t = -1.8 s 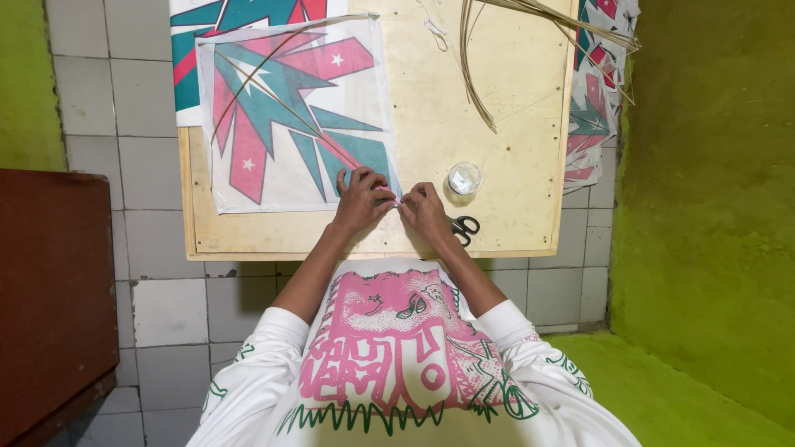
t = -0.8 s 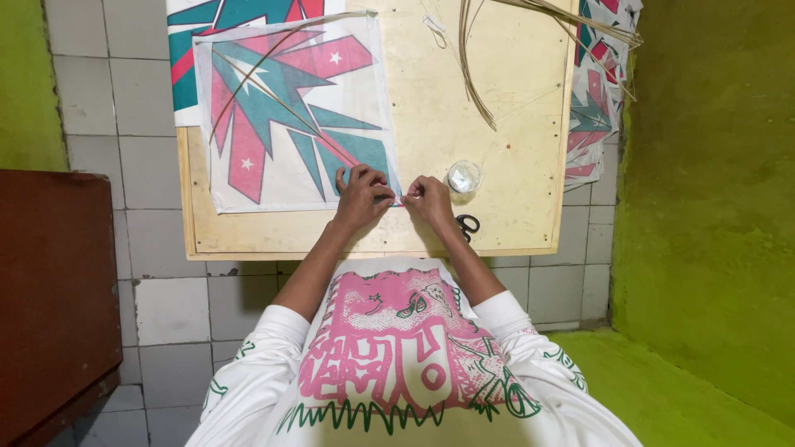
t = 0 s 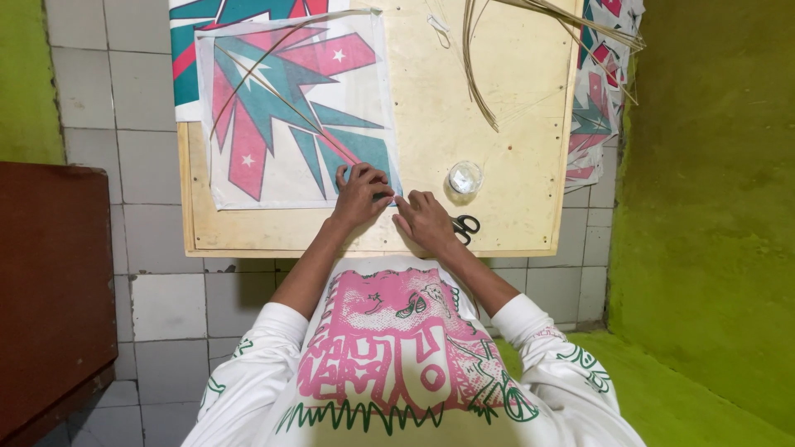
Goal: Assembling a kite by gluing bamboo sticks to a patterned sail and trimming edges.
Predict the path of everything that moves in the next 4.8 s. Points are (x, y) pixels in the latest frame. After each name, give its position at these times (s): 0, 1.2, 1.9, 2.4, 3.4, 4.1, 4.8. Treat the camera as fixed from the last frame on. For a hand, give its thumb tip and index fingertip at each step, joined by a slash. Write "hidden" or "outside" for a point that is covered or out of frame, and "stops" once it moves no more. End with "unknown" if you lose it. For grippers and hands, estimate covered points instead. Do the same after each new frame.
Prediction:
pink and teal patterned kite: (298, 114) (299, 115) (299, 111) (300, 115) (295, 138) stops
black-handled scissors: (462, 225) (462, 225) (452, 221) (446, 222) (437, 220) (430, 220) (430, 220)
left hand: (389, 200)/(391, 194) (389, 202)/(390, 194) (397, 200)/(392, 193) (397, 205)/(391, 198) (403, 197)/(400, 195) stops
right hand: (395, 215)/(395, 201) (398, 218)/(398, 202) (462, 227)/(461, 213) (452, 243)/(457, 222) (431, 235)/(439, 215) (425, 236)/(428, 216) (422, 233)/(427, 213)

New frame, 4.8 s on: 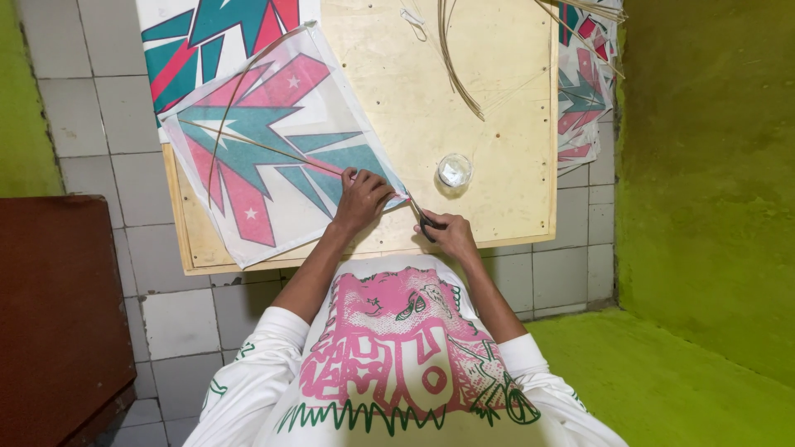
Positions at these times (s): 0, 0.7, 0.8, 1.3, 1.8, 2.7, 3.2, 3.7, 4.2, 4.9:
pink and teal patterned kite: (278, 148) (279, 146) (279, 147) (278, 147) (279, 147) (278, 146) (261, 157) (240, 184) (233, 199) (263, 192)
left hand: (395, 193)/(391, 192) (395, 193)/(391, 192) (395, 193)/(391, 192) (395, 192)/(391, 191) (394, 193)/(390, 191) (394, 193)/(390, 191) (365, 221)/(364, 220) (295, 284)/(293, 290) (266, 299)/(274, 292) (372, 185)/(377, 166)
right hand: (416, 232)/(420, 211) (413, 230)/(423, 209) (414, 230)/(419, 210) (409, 228)/(419, 212) (413, 226)/(423, 208) (414, 224)/(423, 207) (428, 225)/(440, 203) (375, 172)/(379, 155) (352, 172)/(349, 166) (419, 200)/(425, 198)

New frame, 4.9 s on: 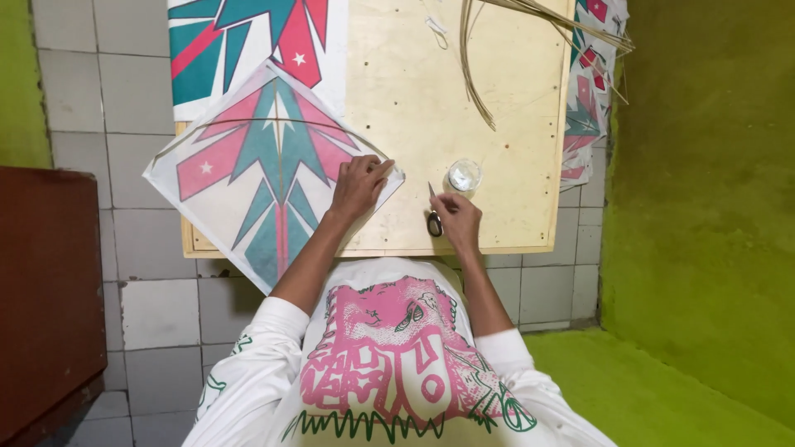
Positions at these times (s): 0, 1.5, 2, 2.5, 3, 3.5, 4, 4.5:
black-handled scissors: (434, 216) (418, 190) (420, 189) (441, 197) (460, 201) stops
right hand: (431, 201)/(436, 199) (416, 209)/(424, 186) (418, 208)/(423, 188) (440, 222)/(446, 203) (450, 184)/(463, 180) (452, 182)/(470, 173) (392, 197)/(403, 173) (392, 197)/(402, 186)

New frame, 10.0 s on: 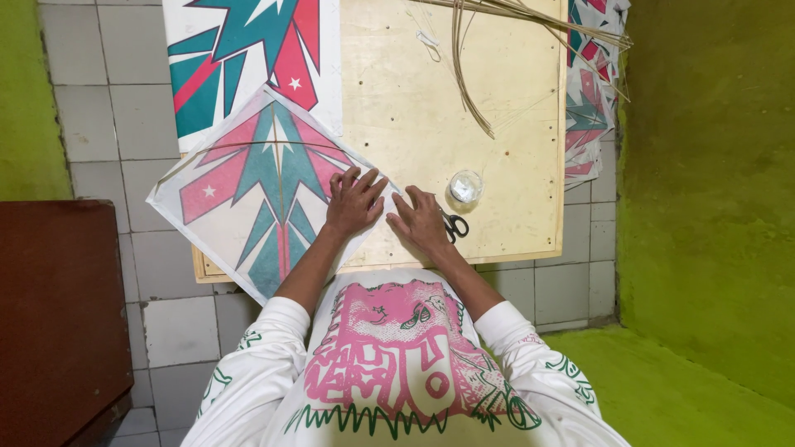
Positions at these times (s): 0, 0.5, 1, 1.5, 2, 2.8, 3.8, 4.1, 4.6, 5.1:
pink and teal patterned kite: (276, 196) (276, 196) (276, 195) (277, 195) (277, 195) (276, 194) (298, 181) (298, 161) (301, 150) (291, 146)
small clear glue jar: (463, 190) (463, 190) (463, 190) (463, 190) (463, 190) (466, 186) (483, 184) stops
left hand: (383, 198)/(385, 183) (382, 198)/(386, 182) (382, 198)/(386, 182) (382, 198)/(387, 182) (383, 198)/(387, 182) (375, 189)/(378, 184) (309, 189)/(315, 178) (310, 167)/(319, 163) (309, 166)/(319, 163) (291, 165)/(300, 163)
right hand: (389, 214)/(393, 195) (392, 218)/(397, 197) (392, 218)/(398, 195) (387, 220)/(394, 194) (386, 219)/(389, 192) (472, 188)/(478, 177) (481, 202)/(485, 194) (471, 202)/(482, 190) (470, 198)/(478, 192) (470, 198)/(477, 195)

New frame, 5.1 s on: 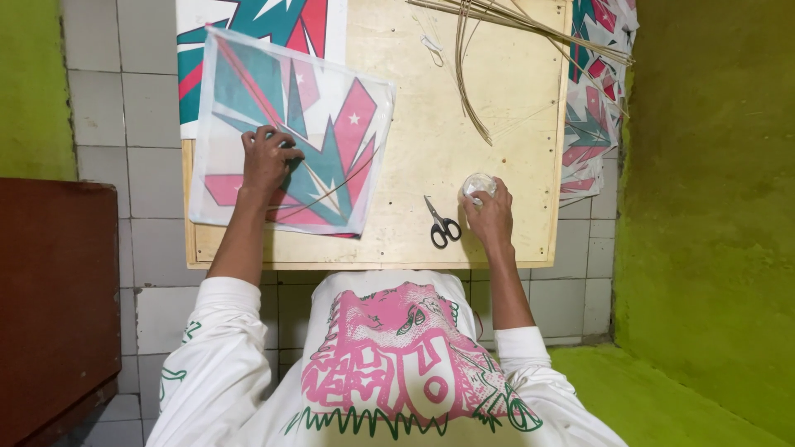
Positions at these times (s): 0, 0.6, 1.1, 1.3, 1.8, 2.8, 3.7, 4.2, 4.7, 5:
left hand: (291, 157)/(300, 155) (315, 175)/(317, 175) (383, 194)/(380, 189) stops
right hand: (464, 200)/(472, 199) (435, 204)/(442, 198) (387, 208)/(390, 180) (385, 206)/(389, 177) (390, 201)/(396, 175) (390, 191)/(395, 177) (398, 181)/(406, 169) (396, 172)/(404, 155) (394, 173)/(405, 158) (395, 176)/(401, 161)

